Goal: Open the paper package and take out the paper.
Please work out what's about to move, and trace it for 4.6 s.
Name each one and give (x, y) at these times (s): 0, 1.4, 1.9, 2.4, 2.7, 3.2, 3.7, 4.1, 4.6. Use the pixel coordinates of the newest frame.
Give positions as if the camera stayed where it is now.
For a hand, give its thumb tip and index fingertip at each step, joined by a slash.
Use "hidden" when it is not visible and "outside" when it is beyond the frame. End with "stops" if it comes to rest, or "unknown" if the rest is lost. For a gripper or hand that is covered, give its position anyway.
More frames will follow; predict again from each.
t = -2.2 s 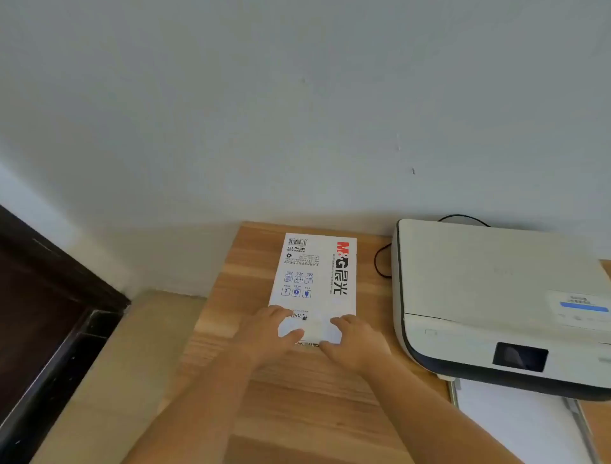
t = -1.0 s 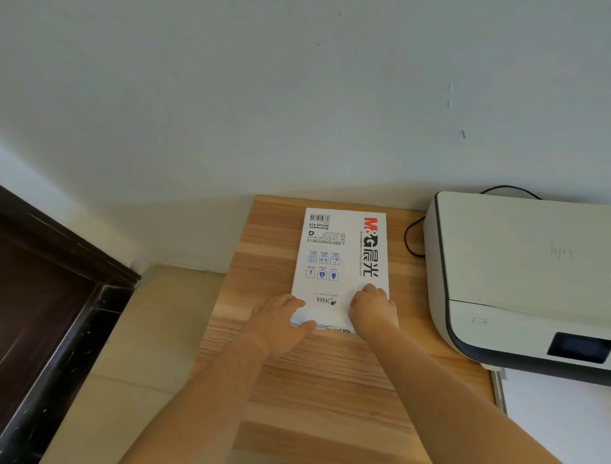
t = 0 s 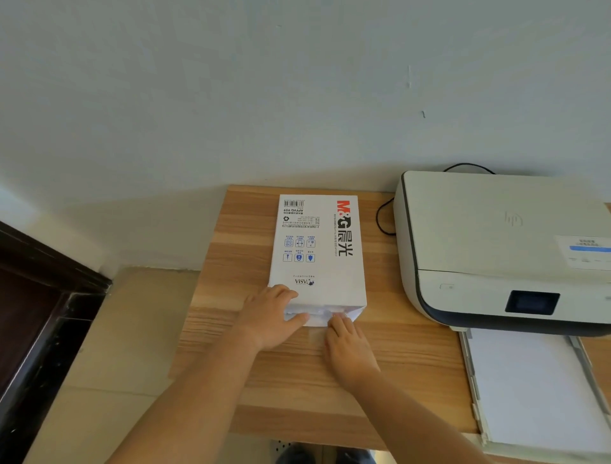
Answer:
left hand: (306, 310)/(297, 289) (306, 308)/(297, 286) (320, 310)/(313, 282) (326, 324)/(326, 283) (317, 325)/(322, 299) (322, 302)/(319, 287) (302, 304)/(304, 301) (302, 305)/(297, 300) (307, 319)/(304, 310)
right hand: (333, 353)/(331, 347) (338, 306)/(351, 274) (357, 321)/(364, 284) (364, 322)/(374, 284) (363, 323)/(374, 286) (350, 316)/(367, 287) (358, 319)/(366, 288) (344, 303)/(358, 274) (336, 285)/(352, 260)

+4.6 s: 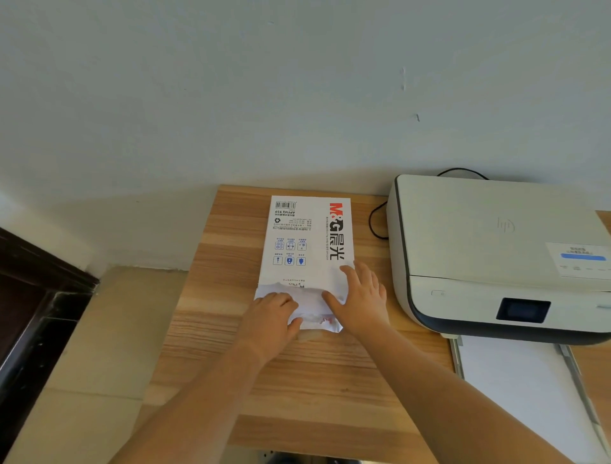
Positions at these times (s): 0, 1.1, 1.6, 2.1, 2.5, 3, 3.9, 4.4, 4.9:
white M&G paper package: (307, 260) (309, 258) (308, 259) (307, 261) (306, 264) (306, 267) (304, 272) stops
thin stack of white paper: (307, 304) (306, 302) (307, 302) (307, 304) (304, 308) (297, 319) (306, 344) (309, 355) (306, 364)
left hand: (296, 324)/(293, 315) (286, 303)/(293, 296) (280, 306)/(290, 299) (280, 313)/(291, 303) (271, 346)/(287, 326) (268, 355)/(282, 336) (276, 377)/(285, 369) (283, 367)/(275, 359) (265, 349)/(260, 335)
right hand: (326, 290)/(343, 264) (326, 291)/(342, 264) (326, 291)/(342, 265) (326, 294)/(341, 265) (330, 307)/(338, 272) (347, 334)/(352, 294) (353, 342)/(351, 349) (354, 361)/(349, 361) (352, 373)/(348, 372)

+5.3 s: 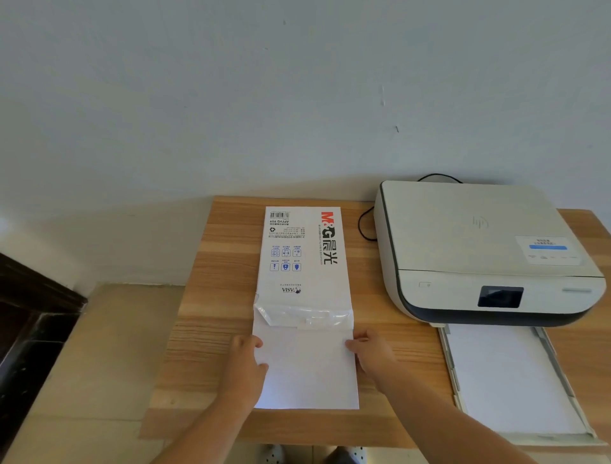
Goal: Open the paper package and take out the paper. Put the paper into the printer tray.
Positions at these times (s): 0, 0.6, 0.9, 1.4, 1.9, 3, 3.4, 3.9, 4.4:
thin stack of white paper: (305, 364) (304, 371) (306, 373) (305, 380) (307, 378) (281, 432) (302, 404) (368, 391) (472, 402)
left hand: (264, 362)/(262, 344) (273, 347)/(271, 330) (270, 356)/(272, 335) (266, 372)/(270, 351) (270, 360)/(263, 335) (232, 440)/(232, 411) (259, 411)/(249, 370) (326, 399)/(308, 351) (426, 423)/(404, 373)
right hand: (348, 342)/(349, 339) (348, 351)/(353, 339) (343, 350)/(344, 333) (345, 365)/(347, 348) (348, 357)/(351, 335) (343, 427)/(333, 402) (355, 407)/(362, 370) (426, 406)/(433, 355) (538, 410)/(532, 354)

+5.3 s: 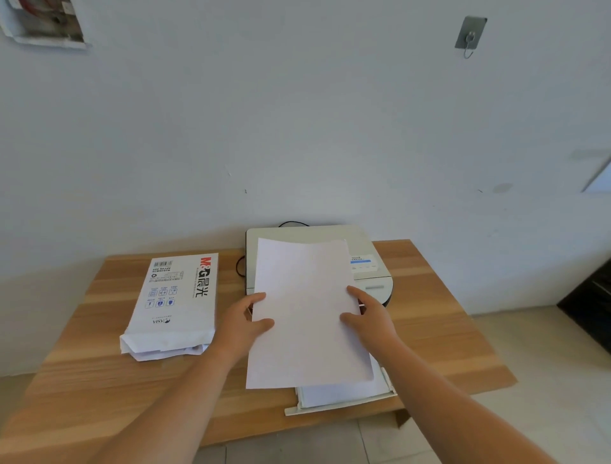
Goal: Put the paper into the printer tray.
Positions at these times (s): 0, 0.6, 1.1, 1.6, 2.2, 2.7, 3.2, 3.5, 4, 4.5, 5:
thin stack of white paper: (306, 312) (344, 314) (352, 336) (352, 369) (352, 381) (351, 385) (351, 386) (350, 384) (347, 377) (344, 371) (342, 365)
left hand: (272, 320)/(264, 294) (316, 323)/(304, 301) (324, 346)/(312, 324) (323, 382)/(314, 357) (326, 396)/(312, 374) (327, 412)/(310, 387) (327, 412)/(308, 392) (324, 409)/(306, 391) (319, 394)/(304, 377) (317, 382)/(302, 365) (314, 371)/(301, 354)
right hand: (345, 314)/(349, 287) (380, 313)/(378, 290) (386, 332)/(381, 309) (385, 372)/(381, 350) (384, 379)/(380, 361) (385, 391)/(381, 374) (386, 393)/(383, 376) (384, 392)/(379, 375) (381, 381)/(377, 365) (377, 367)/(374, 353) (375, 357)/(371, 344)

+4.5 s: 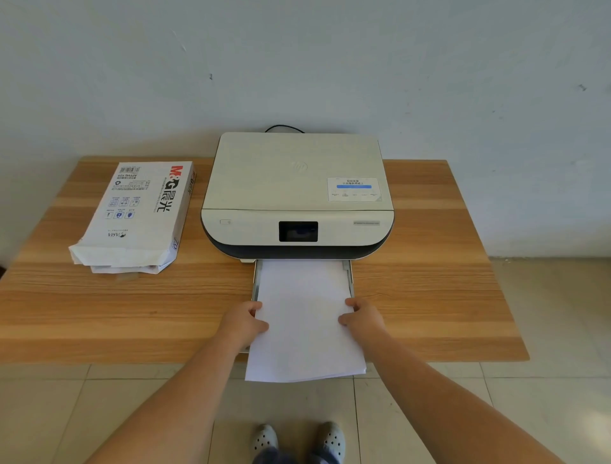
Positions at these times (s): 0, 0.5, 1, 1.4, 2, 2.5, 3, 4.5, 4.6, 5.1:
thin stack of white paper: (305, 317) (304, 310) (304, 306) stops
left hand: (267, 326)/(258, 303) (267, 313)/(260, 290) (270, 303)/(262, 282) (271, 299)/(264, 276) (270, 296)/(267, 274) (270, 305)/(274, 281) (271, 338)/(285, 307) (272, 337)/(287, 307) (271, 334)/(286, 304) (269, 334)/(284, 303)
right hand: (344, 319)/(348, 301) (346, 307)/(348, 290) (346, 299)/(345, 280) (345, 293)/(346, 274) (336, 296)/(341, 274) (337, 301)/(340, 280) (339, 339)/(327, 310) (339, 335)/(331, 313) (337, 326)/(330, 304) (339, 327)/(331, 303)

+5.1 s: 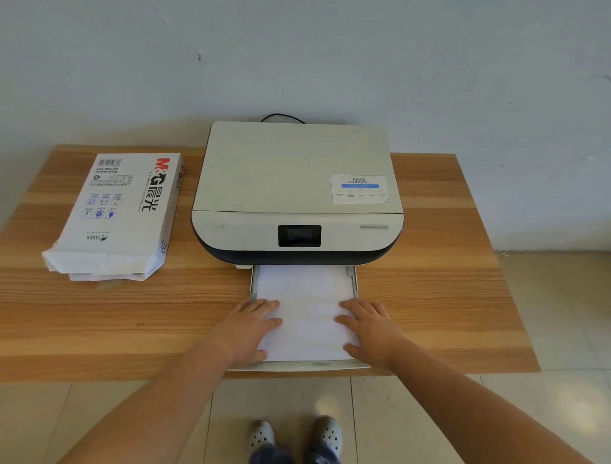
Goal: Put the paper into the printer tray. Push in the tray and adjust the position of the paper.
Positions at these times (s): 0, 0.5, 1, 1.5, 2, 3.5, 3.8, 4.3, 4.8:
left hand: (268, 349)/(284, 313) (268, 347)/(284, 312) (270, 340)/(281, 307) (250, 292)/(250, 300) (251, 294)/(252, 303) (254, 297)/(254, 306) (255, 297)/(254, 305) (257, 296)/(253, 302) (263, 299)/(254, 302)
right hand: (344, 340)/(335, 313) (342, 340)/(334, 312) (337, 330)/(334, 305) (360, 292)/(361, 298) (364, 302)/(361, 309) (355, 300)/(353, 306) (356, 300)/(355, 305) (356, 298)/(359, 302) (349, 296)/(358, 298)

